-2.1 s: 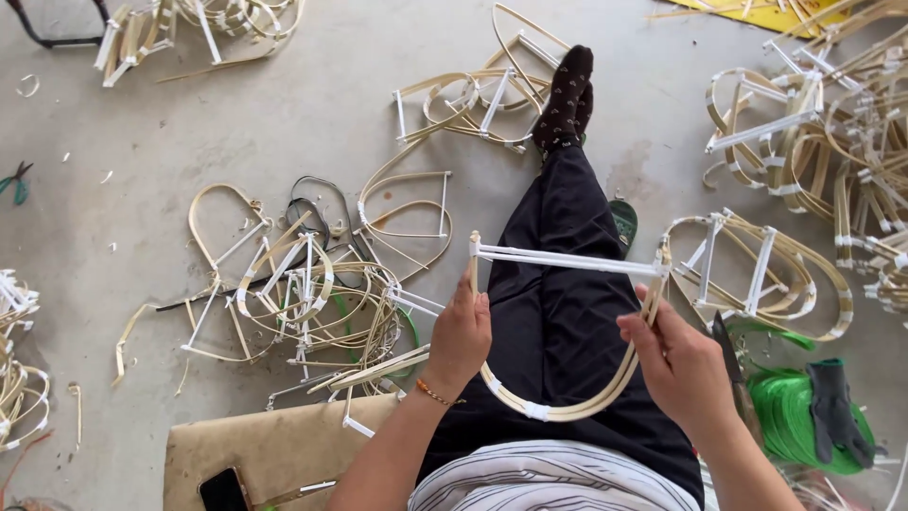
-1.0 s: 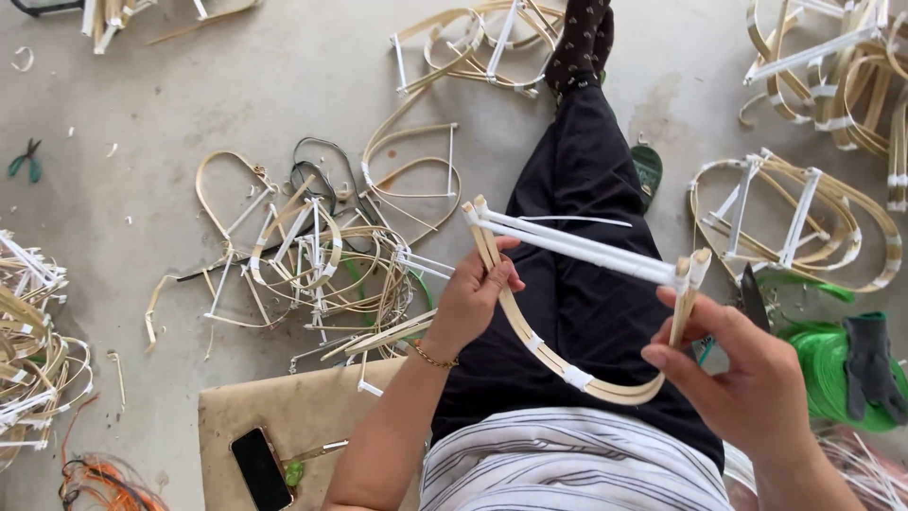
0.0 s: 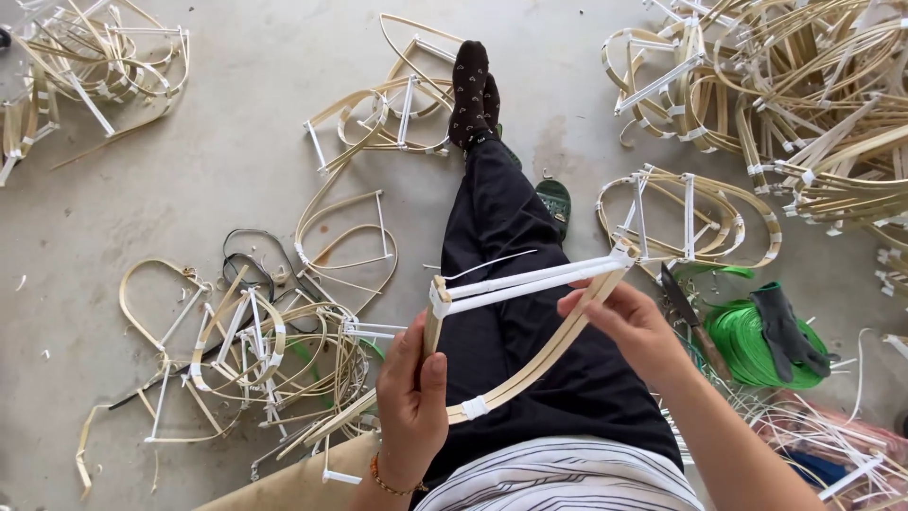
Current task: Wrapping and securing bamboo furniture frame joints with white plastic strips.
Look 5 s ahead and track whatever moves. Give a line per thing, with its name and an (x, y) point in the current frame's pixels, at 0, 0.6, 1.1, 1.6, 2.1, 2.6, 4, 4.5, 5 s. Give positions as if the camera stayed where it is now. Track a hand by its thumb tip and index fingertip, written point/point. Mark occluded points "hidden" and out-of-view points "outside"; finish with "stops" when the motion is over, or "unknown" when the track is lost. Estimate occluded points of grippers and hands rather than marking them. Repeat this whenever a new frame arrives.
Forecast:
U-shaped bamboo frame with white crossbars: (514, 334) (502, 326) (527, 305) (516, 341) (529, 347) (533, 353) (461, 284) (590, 285) (477, 246)
long white plastic strip: hidden hidden hidden hidden hidden hidden hidden (632, 347) (554, 222)
teal-handled scissors: hidden hidden hidden hidden hidden hidden (719, 333) (719, 333) (659, 347)
left hand: (438, 354)/(428, 311) (431, 280)/(440, 256) (504, 375)/(489, 371) (474, 335)/(470, 359) (448, 322)/(440, 356) (473, 342)/(470, 369) (415, 342)/(436, 325) (611, 352)/(610, 349) (474, 278)/(480, 265)
right hand: (591, 305)/(573, 287) (589, 265)/(564, 283) (629, 226)/(598, 248) (558, 335)/(540, 345) (592, 317)/(596, 335) (558, 375)/(539, 338) (642, 405)/(641, 408) (654, 352)/(649, 349) (649, 360)/(675, 333)

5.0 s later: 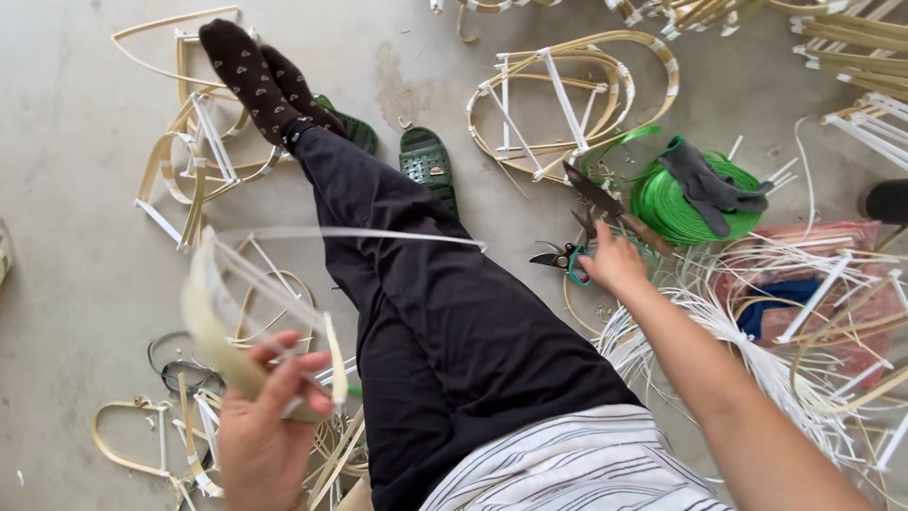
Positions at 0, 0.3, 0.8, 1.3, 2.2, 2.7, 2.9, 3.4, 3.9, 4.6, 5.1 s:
U-shaped bamboo frame with white crossbars: (263, 324) (318, 321) (325, 363) (305, 356) (127, 418) (306, 411) (361, 415) (402, 288) (412, 438) (429, 462) (435, 458)
long white plastic strip: (355, 233) (361, 238) (352, 312) (395, 349) (482, 312) (696, 164) (488, 307) (493, 309) (499, 264) outside outside
teal-handled scissors: (589, 244) (580, 253) (474, 390) (575, 279) (558, 382) stops
left hand: (273, 368)/(279, 342) (371, 325)/(377, 324) (365, 349)/(376, 347) (374, 393)/(392, 382) (197, 451)/(215, 445) (224, 409)/(220, 361) (294, 373)/(299, 327) (379, 392)/(341, 339) (358, 431)/(349, 395) (405, 495)/(386, 464) (404, 508)/(403, 463)
right hand: (582, 262)/(601, 221) (572, 267)/(591, 235) (469, 403)/(450, 348) (571, 281)/(571, 244) (713, 220)/(723, 234) (726, 159)/(710, 164) (499, 254)/(487, 258) (493, 254)/(483, 253) (507, 290)/(494, 289) (494, 489)/(492, 493) (458, 500)/(461, 510)

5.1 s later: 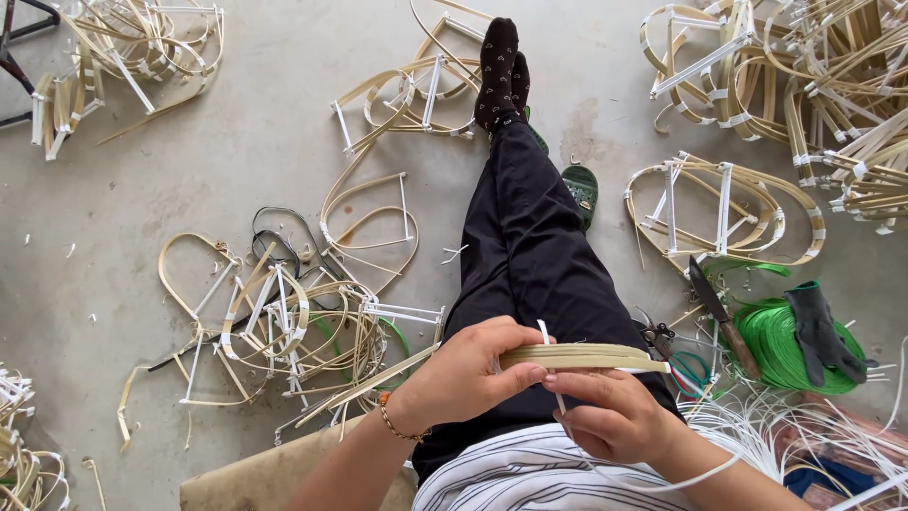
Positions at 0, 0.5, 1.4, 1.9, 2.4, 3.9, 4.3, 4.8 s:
U-shaped bamboo frame with white crossbars: (570, 358) (570, 353) (559, 373) (549, 354) (568, 375) (564, 366) (543, 355) (553, 366)
long white plastic strip: (681, 483) (666, 467) (549, 397) (593, 454) (591, 300) (640, 315) (548, 284) (636, 349)
left hand: (542, 373)/(543, 349) (543, 360)/(550, 332) (527, 379)/(529, 358) (534, 359)/(536, 338) (539, 399)/(535, 363) (538, 383)/(541, 351) (518, 365)/(522, 344) (533, 387)/(534, 360)
right hand: (558, 414)/(570, 412) (559, 418)/(573, 400) (542, 341)/(550, 338) (546, 420)/(552, 402) (531, 307)/(544, 329) (534, 304)/(546, 326) (572, 361)/(571, 348) (545, 338)/(555, 337)

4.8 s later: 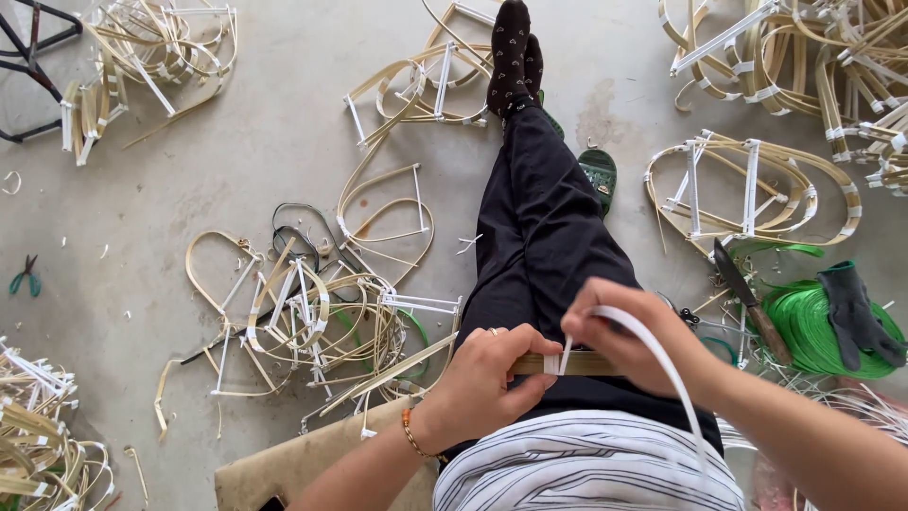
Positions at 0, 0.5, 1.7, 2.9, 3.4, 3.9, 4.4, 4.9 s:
U-shaped bamboo frame with white crossbars: (570, 363) (589, 355) (512, 255) (563, 279) (510, 262) (513, 232) (378, 214) (407, 242)
long white plastic strip: (660, 348) (695, 317) (594, 149) (632, 233) (626, 228) (533, 359) (541, 346) (617, 354)
left hand: (549, 384)/(550, 357) (542, 362)/(569, 334) (498, 308)/(522, 303) (517, 315)/(540, 322) (513, 307)/(538, 312) (496, 283)/(508, 282) (449, 262)/(463, 255) (507, 285)/(517, 288)
right hand: (562, 334)/(573, 333) (547, 314)/(561, 330) (612, 286)/(601, 273) (542, 306)/(541, 296) (546, 340)/(533, 325) (573, 423)/(578, 429) (678, 449)/(680, 457) (715, 371)/(713, 342)

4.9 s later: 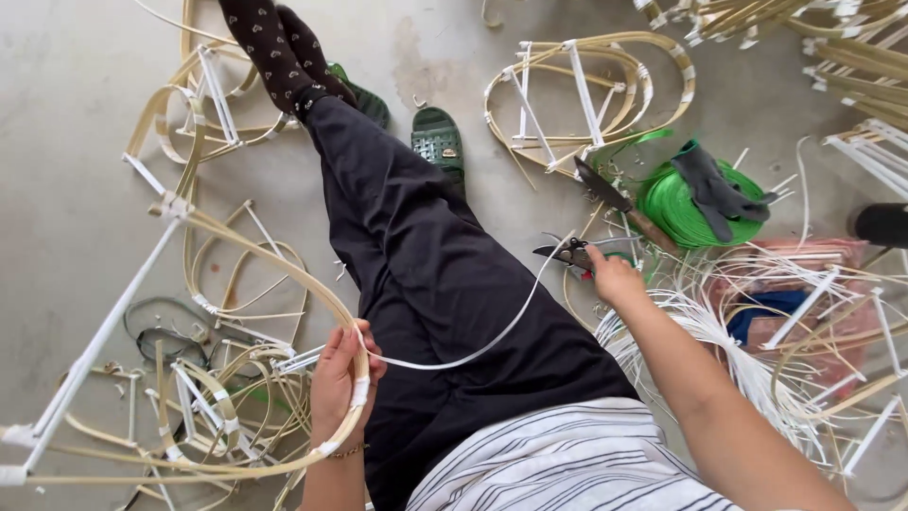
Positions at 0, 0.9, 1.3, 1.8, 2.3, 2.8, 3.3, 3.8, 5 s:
U-shaped bamboo frame with white crossbars: (199, 355) (334, 338) (327, 344) (373, 307) (469, 269) (495, 296) (466, 313) (457, 343) (337, 372)
long white plastic strip: (490, 345) (600, 359) (591, 362) hidden hidden hidden hidden hidden hidden
teal-handled scissors: (610, 258) (541, 323) (543, 341) (577, 264) hidden hidden hidden (571, 287) (606, 248)
left hand: (351, 330)/(364, 325) (455, 301)/(466, 309) (443, 309)/(453, 317) (435, 314)/(443, 310) (406, 334)/(393, 308) (416, 434)/(393, 411) (406, 397)/(384, 365) (345, 322)/(340, 312) (388, 322)/(402, 312)
right hand: (601, 275)/(591, 248) (528, 355)/(512, 302) (531, 373)/(509, 324) (568, 286)/(570, 246) (522, 308)/(510, 236) (530, 261)/(518, 256) (529, 270)/(516, 255) (518, 333)/(505, 293) (608, 265)/(611, 233)

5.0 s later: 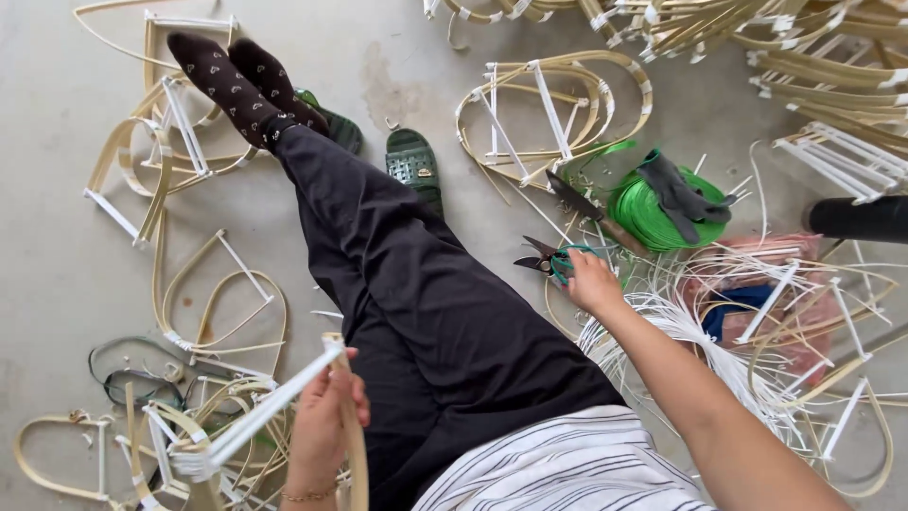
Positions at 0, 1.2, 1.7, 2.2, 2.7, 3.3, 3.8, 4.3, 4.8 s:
U-shaped bamboo frame with white crossbars: (284, 426) (352, 436) (357, 447) (434, 491) (449, 501) (388, 509) (338, 392) (421, 295) (352, 351)
teal-handled scissors: (565, 264) (572, 215) stops
red-handled pruning shears: (543, 263) (543, 263) (586, 275) (521, 366) (511, 384) (493, 332) (608, 280) hidden hidden
left hand: (336, 367)/(352, 354) (395, 373)/(412, 364) (394, 362)/(401, 336) (406, 416)/(418, 387) (407, 435)/(421, 411) (398, 407)/(410, 385) (258, 333)/(277, 313) (290, 388)/(211, 347) (301, 419)/(281, 387)
right hand: (566, 282)/(568, 250) (577, 286)/(596, 232) (603, 294)/(598, 294) (552, 439)/(498, 363) (539, 448)/(478, 384) (512, 368)/(503, 348) (594, 290)/(612, 262) (471, 310)/(454, 278) (482, 315)/(462, 284)

